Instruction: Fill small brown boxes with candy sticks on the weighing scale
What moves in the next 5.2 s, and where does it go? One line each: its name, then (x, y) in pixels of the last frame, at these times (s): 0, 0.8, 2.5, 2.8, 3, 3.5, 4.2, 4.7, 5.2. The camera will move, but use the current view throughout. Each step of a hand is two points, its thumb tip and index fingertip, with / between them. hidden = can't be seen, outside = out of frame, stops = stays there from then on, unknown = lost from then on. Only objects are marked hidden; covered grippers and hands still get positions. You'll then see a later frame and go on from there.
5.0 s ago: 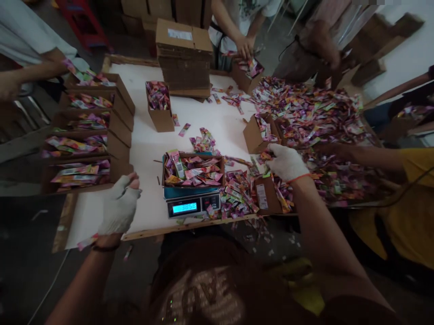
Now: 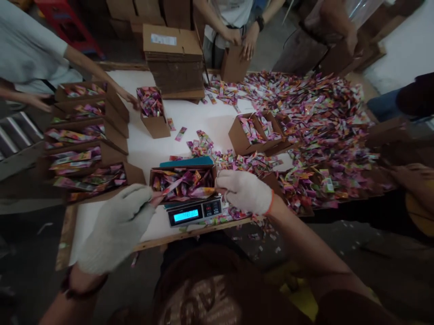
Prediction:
small brown box of candy sticks: (184, 183) (184, 183) (90, 205) (86, 211) (86, 211) (86, 211) (86, 211) (92, 192) (92, 189)
small brown box of candy sticks: (286, 194) hidden (192, 179) (187, 186) (186, 185) (192, 185) stops
right hand: (220, 188)/(215, 195) (236, 182)/(230, 183) (201, 192)/(194, 193) (213, 182)/(200, 164) (207, 186)/(196, 165) (221, 174)/(211, 177) (192, 183)/(183, 182) (266, 181)/(256, 171) (216, 191)/(207, 194)

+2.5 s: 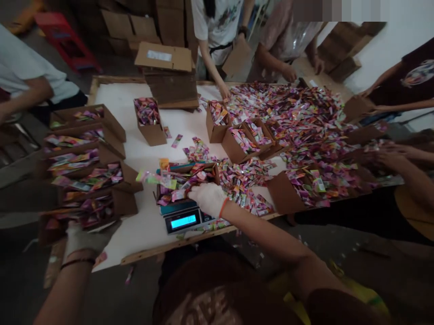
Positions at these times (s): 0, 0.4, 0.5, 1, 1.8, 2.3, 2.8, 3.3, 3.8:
small brown box of candy sticks: (85, 213) (82, 218) (82, 218) (82, 218) (82, 218) (88, 199) (88, 195) stops
left hand: (97, 204)/(113, 209) (161, 209)/(134, 177) (169, 203)/(150, 168) (185, 176)/(184, 185) (121, 221)/(122, 225) (109, 193)/(111, 206) unknown
right hand: (197, 196)/(191, 198) (208, 185)/(196, 169) (202, 190)/(192, 170) (216, 177)/(206, 181) (188, 188)/(180, 187) (259, 183)/(249, 173) (211, 194)/(203, 197) (231, 178)/(220, 165) (235, 168)/(230, 170)

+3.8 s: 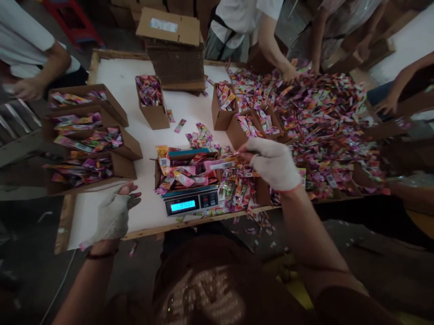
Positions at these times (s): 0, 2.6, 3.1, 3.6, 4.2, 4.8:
small brown box of candy sticks: (186, 172) hidden (86, 188) (86, 188) (86, 188) (81, 182)
small brown box of candy sticks: (281, 188) (189, 164) (185, 169) stops
right hand: (239, 154)/(233, 156) (205, 179)/(197, 181) (212, 174)/(213, 165) (237, 151)/(236, 148) (198, 160)/(193, 166) (213, 182)/(203, 177)

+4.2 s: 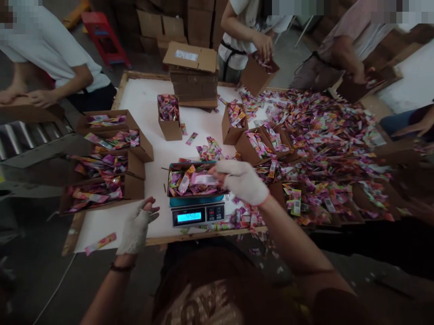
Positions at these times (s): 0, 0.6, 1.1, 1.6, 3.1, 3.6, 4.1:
small brown box of candy sticks: (100, 193) (100, 186) (99, 179) stops
small brown box of candy sticks: (197, 181) (197, 181) (197, 181) (197, 181) (197, 181) (148, 196) (100, 210)
small brown box of candy sticks: (288, 200) (288, 200) (288, 200) (288, 200) (288, 200) (250, 187) (211, 173)
right hand: (212, 174)/(207, 179) (223, 195)/(213, 190) (229, 194)/(216, 188) (249, 173)/(236, 171) (265, 173)/(265, 170) unknown

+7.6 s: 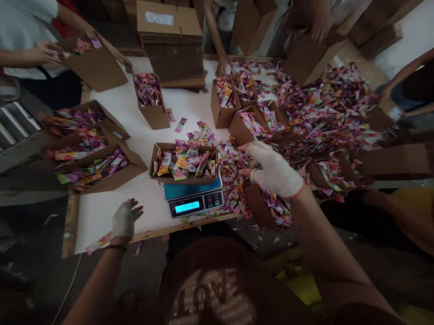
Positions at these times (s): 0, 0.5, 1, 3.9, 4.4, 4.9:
small brown box of candy sticks: (184, 163) (184, 163) (184, 163) hidden (78, 200) (70, 180)
small brown box of candy sticks: (270, 206) (270, 206) (270, 206) (241, 178) (193, 173) (194, 173)
right hand: (240, 166)/(233, 149) (214, 164)/(206, 164) (213, 157)/(206, 160) (257, 193)/(247, 182) (210, 179)/(197, 169) (174, 190)/(166, 168)

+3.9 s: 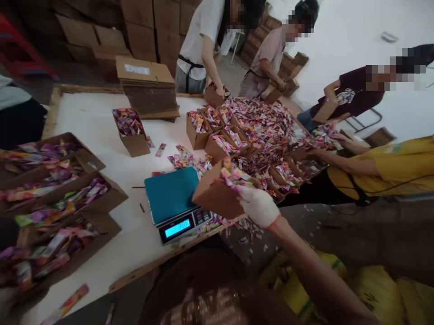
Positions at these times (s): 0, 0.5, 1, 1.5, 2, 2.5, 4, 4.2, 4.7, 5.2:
small brown box of candy sticks: hidden (51, 243) (45, 219) stops
small brown box of candy sticks: (225, 188) (184, 189) stops
right hand: (239, 197)/(230, 190) (201, 191)/(188, 185) (168, 209)/(156, 190) (177, 189)/(167, 194) (219, 180)/(212, 165) (197, 179)/(192, 180) (236, 170)/(230, 165) (214, 183)/(200, 180) (198, 184)/(191, 180) (216, 166)/(215, 170)

